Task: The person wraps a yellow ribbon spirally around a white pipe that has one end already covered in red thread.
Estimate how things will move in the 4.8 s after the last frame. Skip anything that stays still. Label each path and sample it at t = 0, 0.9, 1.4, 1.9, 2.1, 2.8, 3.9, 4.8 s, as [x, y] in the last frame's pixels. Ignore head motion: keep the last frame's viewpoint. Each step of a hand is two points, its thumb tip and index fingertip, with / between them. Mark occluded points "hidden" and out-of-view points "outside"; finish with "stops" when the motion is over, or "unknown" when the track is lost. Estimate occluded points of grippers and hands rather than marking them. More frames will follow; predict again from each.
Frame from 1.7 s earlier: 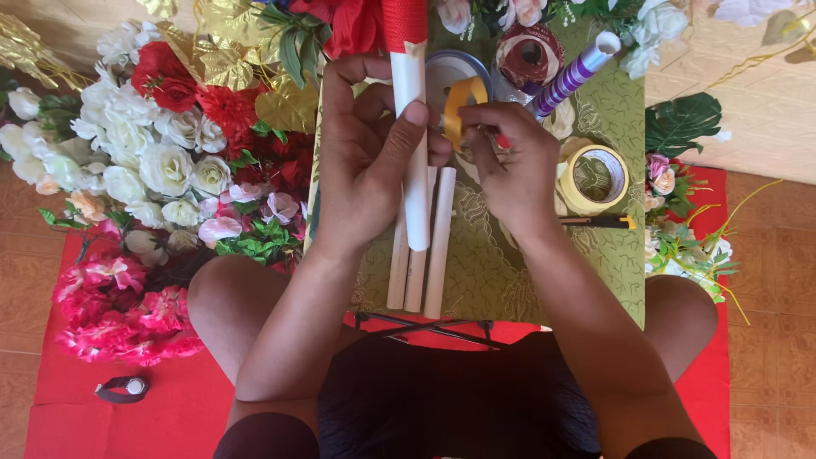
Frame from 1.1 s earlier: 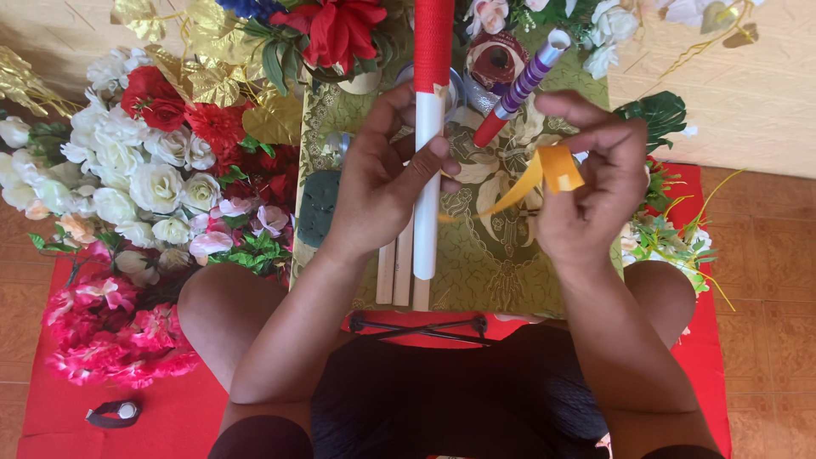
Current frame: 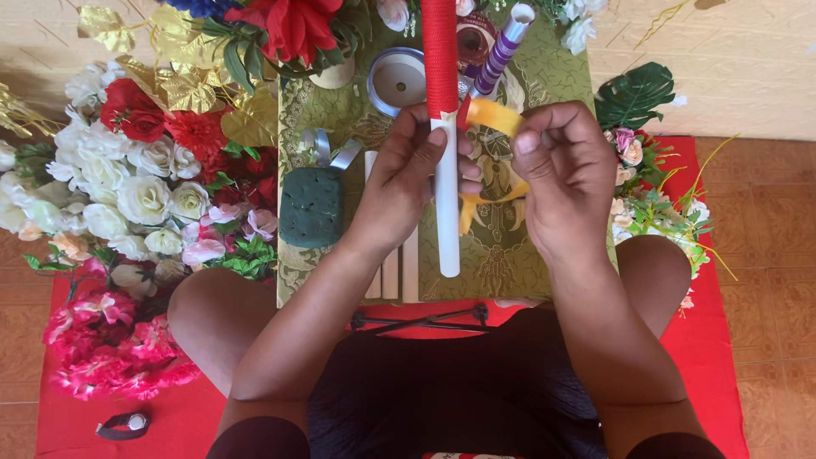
white pipe with red thread wrap: [442, 117] [465, 132] [467, 146] [471, 146] [474, 148] [472, 151] [456, 148] [459, 163]
yellow satin ribbon: [507, 125] [515, 161] [512, 198] [509, 180] [508, 181] [504, 183] [484, 170] [477, 180]
left hand: [440, 133]/[456, 116] [470, 158]/[472, 128] [463, 169]/[479, 138] [462, 175]/[477, 135] [464, 168]/[479, 130] [467, 167]/[481, 135] [441, 143]/[483, 149] [441, 165]/[485, 155]
right hand: [524, 128]/[531, 128] [497, 154]/[511, 143] [525, 168]/[527, 178] [498, 171]/[511, 157] [486, 166]/[499, 154] [474, 163]/[484, 154] [497, 169]/[505, 156] [484, 175]/[508, 159]

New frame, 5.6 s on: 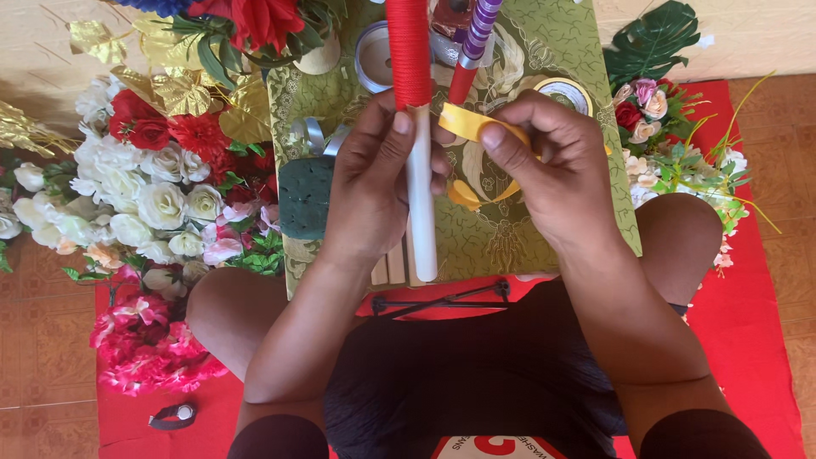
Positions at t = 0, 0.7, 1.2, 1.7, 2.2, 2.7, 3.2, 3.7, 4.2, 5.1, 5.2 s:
white pipe with red thread wrap: [414, 110] [401, 137] [415, 145] [429, 157] [457, 178] [464, 188] [469, 188] [466, 178] [453, 163] [428, 137] [430, 130]
yellow satin ribbon: [491, 133] [485, 175] [476, 192] [479, 201] [480, 216] [484, 225] [494, 219] [497, 217] [494, 202] [486, 171] [498, 165]
left hand: [408, 118]/[425, 102] [467, 175]/[427, 113] [476, 179]/[424, 140] [479, 187]/[441, 143] [480, 200]/[438, 169] [486, 207]/[442, 177] [486, 209]/[453, 177] [489, 200]/[456, 170] [485, 190]/[459, 156] [475, 173]/[438, 129] [472, 171]/[444, 132]
right hand: [484, 128]/[488, 137] [497, 173]/[493, 180] [487, 172]/[496, 167] [492, 178]/[488, 168] [501, 189]/[496, 182] [509, 195]/[497, 180] [510, 185]/[518, 180] [521, 174]/[514, 176] [515, 151]/[515, 162] [496, 193]/[498, 201] [508, 190]/[512, 195]

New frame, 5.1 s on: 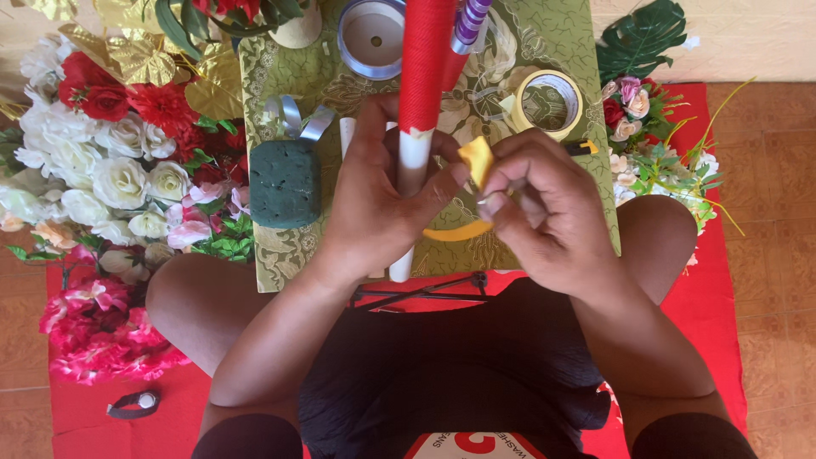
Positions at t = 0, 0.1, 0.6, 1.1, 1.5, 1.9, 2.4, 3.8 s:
white pipe with red thread wrap: [417, 128] [420, 120] [457, 128] [462, 134] [464, 138] [466, 141] [471, 138] [452, 124]
yellow satin ribbon: [478, 168] [491, 163] [488, 162] [490, 164] [489, 167] [486, 167] [489, 163] [482, 140]
left hand: [466, 171]/[429, 120] [464, 169]/[435, 123] [440, 142]/[467, 92] [460, 150]/[474, 105] [460, 145]/[481, 113] [456, 145]/[486, 124] [456, 140]/[485, 151] [435, 130]/[470, 117]
right hand: [487, 193]/[490, 202] [500, 190]/[505, 196] [503, 171]/[503, 178] [500, 174]/[502, 180] [498, 172]/[496, 182] [496, 176]/[495, 180] [503, 176]/[505, 177] [509, 156]/[508, 159]

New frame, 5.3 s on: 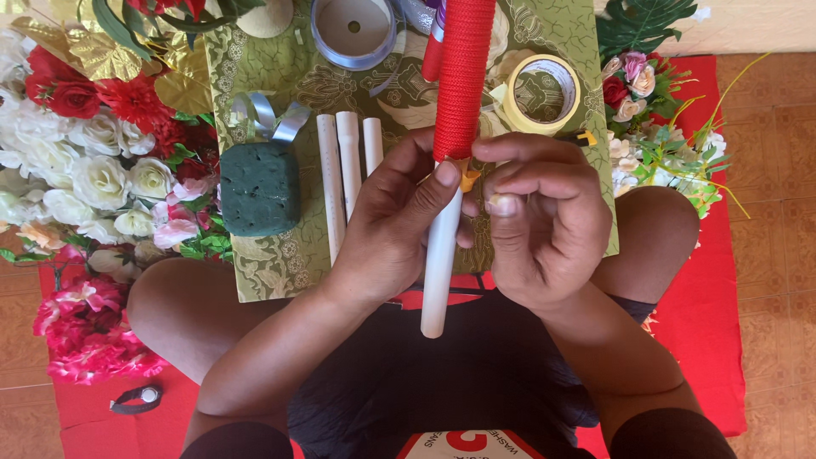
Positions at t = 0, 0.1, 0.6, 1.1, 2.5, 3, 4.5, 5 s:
white pipe with red thread wrap: [451, 158] [451, 157] [393, 153] [408, 163] [445, 191] [446, 191] [467, 151] [466, 162]
yellow satin ribbon: [469, 179] [469, 179] [465, 175] [476, 204] [495, 264] [489, 269] [490, 168] [510, 179]
left hand: [451, 171]/[465, 143] [452, 172]/[465, 143] [482, 214]/[425, 144] [470, 206]/[453, 163] [486, 263]/[472, 241] [491, 266]/[471, 229] [477, 197]/[463, 138] [460, 181]/[464, 141]
right hand: [505, 196]/[512, 184] [492, 200]/[491, 185] [505, 174]/[507, 171] [519, 181]/[523, 173] [509, 256]/[512, 238] [500, 246]/[503, 231] [482, 172]/[503, 149] [486, 174]/[511, 154]

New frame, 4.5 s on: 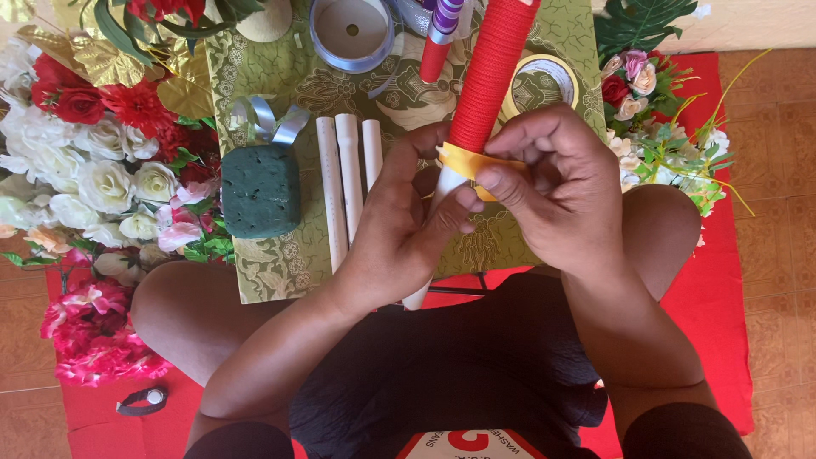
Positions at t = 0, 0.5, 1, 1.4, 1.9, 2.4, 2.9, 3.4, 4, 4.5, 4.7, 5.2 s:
white pipe with red thread wrap: [462, 150] [461, 162] [461, 166] [451, 162] [450, 171] [447, 172] [447, 169] [449, 173] [434, 264] [425, 223] [427, 201] [448, 123]
yellow satin ribbon: [485, 167] [504, 178] [511, 182] [499, 183] [490, 188] [492, 189] [486, 186] [464, 191] [456, 236] [424, 250] [427, 224] [459, 166]
left hand: [472, 196]/[458, 138] [454, 180]/[459, 140] [457, 178]/[461, 146] [437, 167]/[448, 147] [423, 171]/[443, 158] [422, 173]/[439, 161] [424, 170]/[438, 159] [428, 178]/[443, 151] [439, 172]/[444, 168] [399, 153]/[409, 153] [384, 136]/[399, 136] [447, 120]/[444, 75]
right hand: [477, 171]/[498, 148] [481, 173]/[505, 153] [476, 181]/[500, 158] [479, 184]/[503, 161] [473, 189]/[491, 166] [478, 188]/[497, 187] [481, 181]/[500, 183] [471, 179]/[485, 180] [490, 215]/[460, 206] [468, 180]/[436, 167] [469, 157]/[428, 161] [484, 80]/[449, 100]

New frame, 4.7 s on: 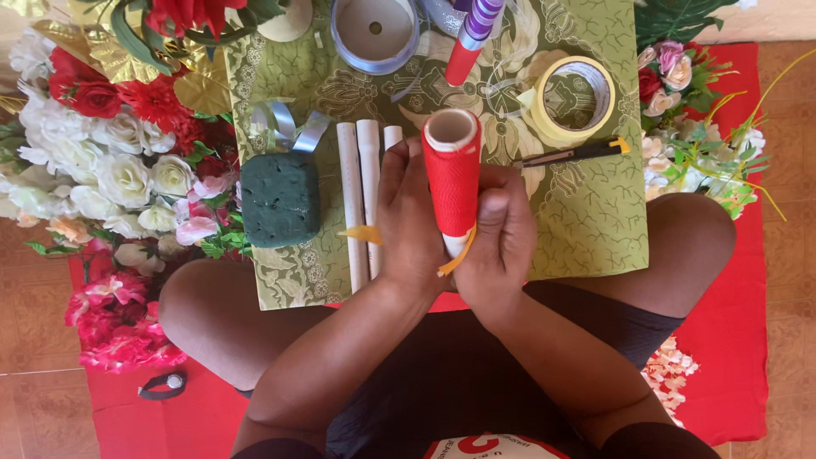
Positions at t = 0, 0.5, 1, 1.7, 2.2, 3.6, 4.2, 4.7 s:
white pipe with red thread wrap: [456, 227] [485, 154] [454, 141] [444, 145] [442, 165] [474, 166] [483, 173] [488, 175]
yellow satin ribbon: [459, 258] [495, 197] [499, 126] [499, 146] [507, 145] [523, 179] [521, 186] [528, 186]
left hand: [412, 154]/[427, 153] [487, 155]/[484, 104] [439, 126]/[462, 114] [428, 112]/[458, 96] [431, 131]/[460, 113] [474, 144]/[473, 122] [479, 163]/[470, 133] [482, 167]/[473, 139]
right hand: [507, 191]/[461, 190] [527, 108]/[487, 125] [536, 116]/[519, 118] [528, 150]/[536, 151] [544, 147]/[555, 146] [494, 187]/[503, 173] [493, 189]/[508, 164] [497, 183]/[509, 160]

